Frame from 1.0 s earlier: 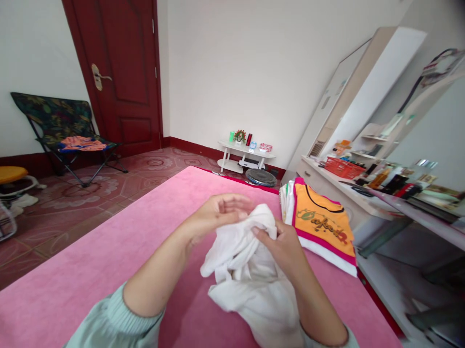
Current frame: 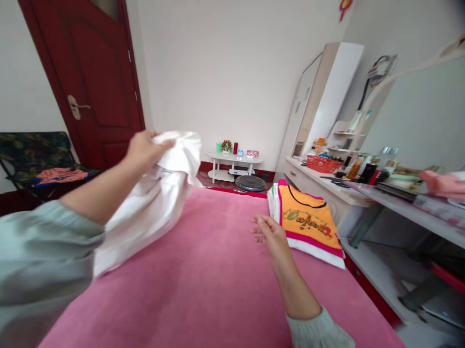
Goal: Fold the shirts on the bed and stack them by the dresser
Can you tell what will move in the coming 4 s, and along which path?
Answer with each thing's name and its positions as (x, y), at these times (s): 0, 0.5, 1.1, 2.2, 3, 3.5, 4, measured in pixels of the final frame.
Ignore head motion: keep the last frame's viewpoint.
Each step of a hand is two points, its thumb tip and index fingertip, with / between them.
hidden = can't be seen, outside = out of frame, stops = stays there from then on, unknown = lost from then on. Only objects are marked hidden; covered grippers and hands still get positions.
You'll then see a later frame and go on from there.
white shirt with small green print: (156, 193) (169, 220) (150, 233) stops
orange shirt with black trim: (308, 217) (308, 215) (303, 212) (217, 258) (219, 253) (235, 248) (222, 269)
left hand: (176, 155)/(162, 145) (174, 231)/(167, 221) (172, 229)/(171, 221) unknown
right hand: (260, 217)/(256, 217) (299, 227)/(303, 220) (273, 223)/(274, 227) (237, 250)/(236, 242) (240, 228)/(238, 237) (278, 210)/(271, 207) (272, 224)/(274, 228)

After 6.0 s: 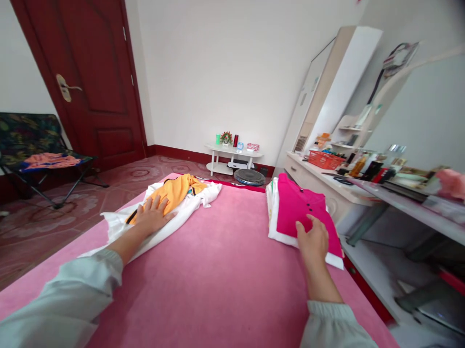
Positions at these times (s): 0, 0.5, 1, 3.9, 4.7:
magenta buttoned shirt: (305, 211) (304, 211) (251, 242) (146, 212) (72, 249)
white shirt with blue lettering: (287, 239) (287, 239) (287, 239) (301, 218) (249, 266)
left hand: (175, 213)/(166, 202) (176, 222)/(176, 208) (222, 243)/(220, 237) (157, 233)/(154, 215) (161, 251)/(171, 228)
right hand: (298, 222)/(306, 216) (301, 220)/(300, 221) (215, 250)/(216, 254) (306, 215)/(309, 219) (226, 259)/(222, 262)

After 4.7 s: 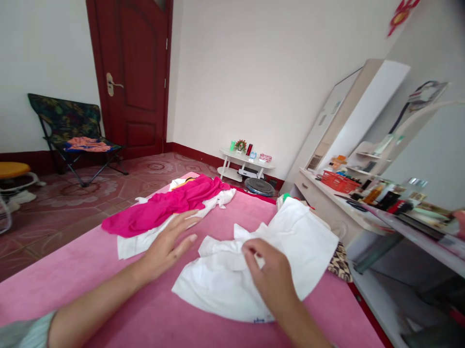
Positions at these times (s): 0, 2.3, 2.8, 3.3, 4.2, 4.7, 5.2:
white shirt with blue lettering: (265, 266) (183, 205) (185, 204) (174, 233) stops
red and brown checkered shirt: (339, 263) hidden (300, 228) (220, 275) (242, 317) (199, 163) (188, 194)
green polo shirt: (286, 197) (286, 197) (286, 197) (286, 197) (286, 197) (286, 197) (305, 228)
left hand: (194, 238)/(202, 220) (165, 236)/(173, 221) (167, 235)/(173, 217) (214, 273)/(222, 262) unknown

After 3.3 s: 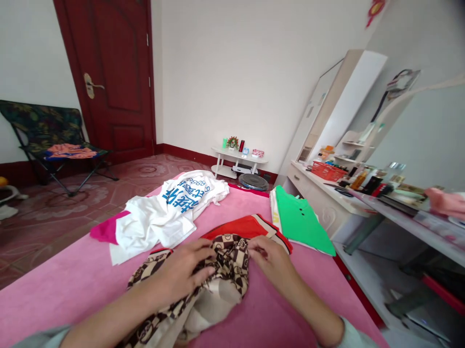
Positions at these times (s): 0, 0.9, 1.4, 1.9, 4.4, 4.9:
red and brown checkered shirt: (214, 266) (240, 303) (190, 161) (182, 193) (220, 184) (220, 184)
green polo shirt: (302, 220) (302, 220) (302, 220) (295, 215) (232, 283) (194, 199)
right hand: (253, 253)/(248, 256) (294, 298)/(279, 278) (248, 174)/(254, 163) (294, 217)/(301, 218) (294, 293)/(283, 275) (253, 164)/(257, 154)

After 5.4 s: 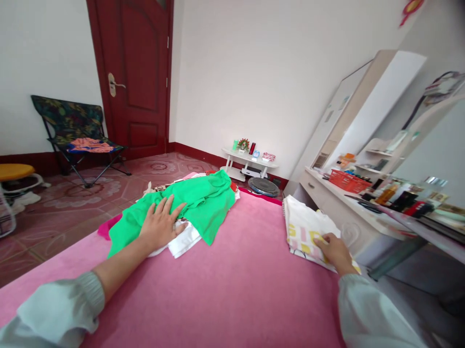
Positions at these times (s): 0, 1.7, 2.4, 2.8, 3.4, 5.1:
green polo shirt: (185, 205) (138, 215) stops
white shirt with yellow and pink letters: (312, 232) (252, 309) (194, 195) (196, 210) (206, 215) (206, 215)
white shirt with black dotted pattern: (305, 255) (305, 255) (305, 255) (309, 234) hidden (219, 320)
left hand: (185, 224)/(185, 205) (174, 310)/(212, 255) (161, 182)/(158, 172) (180, 224)/(180, 204) (195, 220)/(197, 198) unknown
right hand: (318, 240)/(322, 243) outside/(306, 305) (296, 171)/(293, 165) (323, 245)/(326, 249) unknown

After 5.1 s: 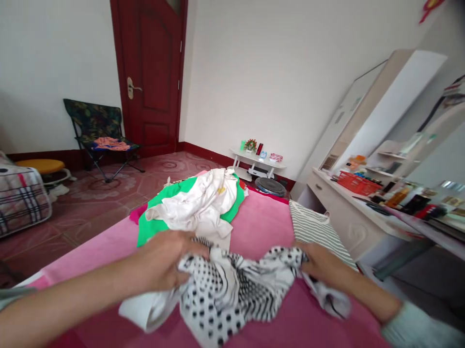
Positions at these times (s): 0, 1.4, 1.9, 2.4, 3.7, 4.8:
white shirt with black dotted pattern: (236, 285) (179, 219) hidden hidden (188, 219) (188, 219)
green-striped white shirt: (316, 232) (271, 269) (269, 261) (268, 267) (269, 295) (264, 289)
right hand: (298, 261)/(289, 250) (262, 296)/(264, 301) (249, 271)/(249, 279) (249, 270)/(249, 278) (301, 266)/(302, 268) (319, 278)/(312, 268)

